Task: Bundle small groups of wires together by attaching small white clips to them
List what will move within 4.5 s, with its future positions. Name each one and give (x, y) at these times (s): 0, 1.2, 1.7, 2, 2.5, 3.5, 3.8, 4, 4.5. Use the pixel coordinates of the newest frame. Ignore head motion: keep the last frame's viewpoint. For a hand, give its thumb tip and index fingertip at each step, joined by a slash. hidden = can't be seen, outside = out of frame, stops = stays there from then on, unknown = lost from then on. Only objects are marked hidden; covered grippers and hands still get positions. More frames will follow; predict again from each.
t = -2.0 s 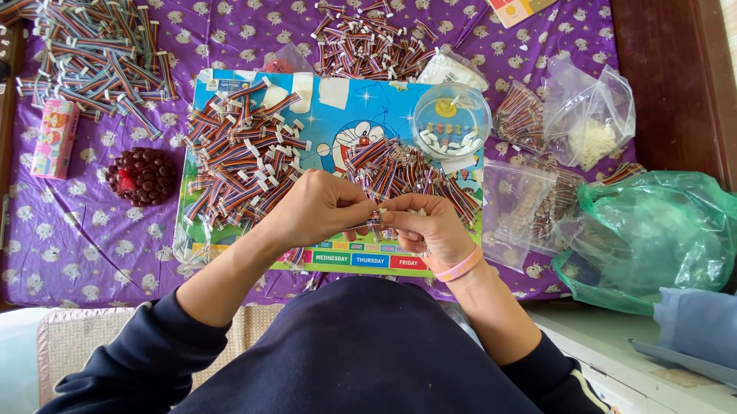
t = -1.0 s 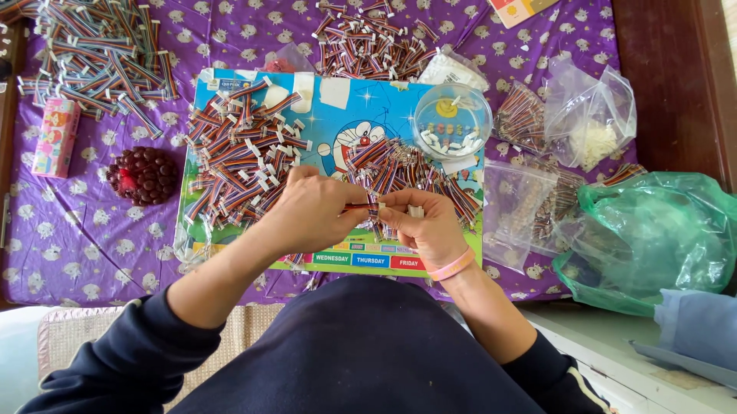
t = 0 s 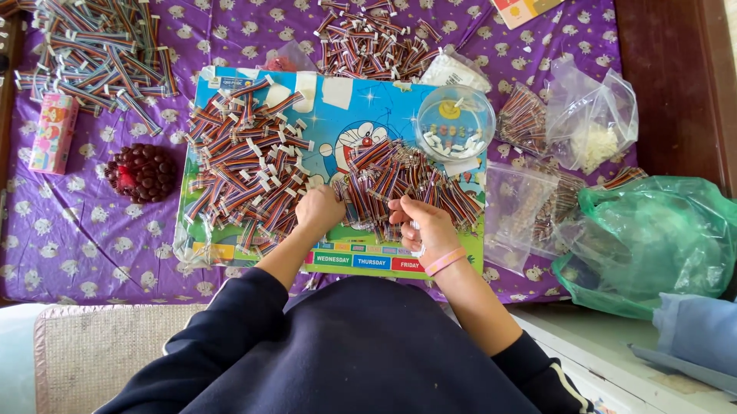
multicolored ribbon wire: hidden (374, 239) (355, 237) (362, 241) (346, 226) (337, 242) (336, 242) (336, 239) (335, 235)
handful of small white clips: (415, 228) hidden (410, 226) (408, 217) (412, 237) (426, 242) stops
small white clip: hidden hidden hidden hidden (379, 199) (387, 221) stops
left hand: (347, 207)/(332, 210) (392, 217)/(396, 230) (385, 213)/(389, 219) (387, 221)/(396, 227) (373, 205)/(380, 213) (373, 236)/(379, 239) stops
right hand: (402, 200)/(391, 204) (390, 193)/(386, 212) (417, 187)/(400, 190) (403, 194)/(392, 187) (388, 212)/(377, 204) (394, 226)/(383, 215) stops

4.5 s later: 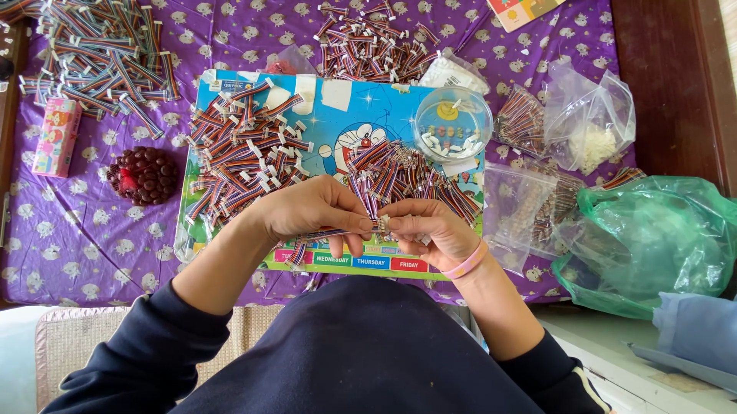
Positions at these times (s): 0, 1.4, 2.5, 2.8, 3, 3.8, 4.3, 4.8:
multicolored ribbon wire: (334, 232) (360, 225) (362, 220) (365, 218) (366, 211) (364, 215) (366, 216) (371, 206)
handful of small white clips: (423, 238) (413, 216) (407, 216) (407, 215) (401, 216) (403, 216) (404, 217) hidden
small white clip: (383, 220) (380, 213) (376, 212) (376, 211) (375, 211) (372, 211) (374, 213) (382, 203)
left hand: (369, 228)/(376, 234) (370, 221)/(375, 234) (364, 213)/(366, 234) (368, 212)/(365, 231) (376, 212)/(374, 233) (359, 216)/(350, 232) (363, 207)/(361, 223) (367, 210)/(361, 207)
right hand: (389, 225)/(380, 211) (380, 219)/(379, 209) (375, 217)/(376, 211) (372, 215)/(373, 208) (369, 216)/(368, 209) (369, 219)/(372, 209) (370, 220)/(373, 213) (385, 207)/(380, 204)

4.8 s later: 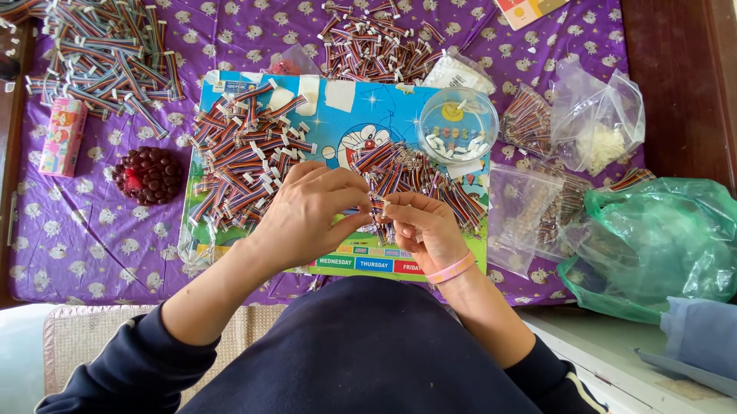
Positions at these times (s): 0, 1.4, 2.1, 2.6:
multicolored ribbon wire: (373, 210) (375, 208) (376, 206) (366, 196)
left hand: (369, 215)/(363, 212) (370, 207)/(359, 217) (368, 203)/(363, 215) (361, 204)/(378, 202)

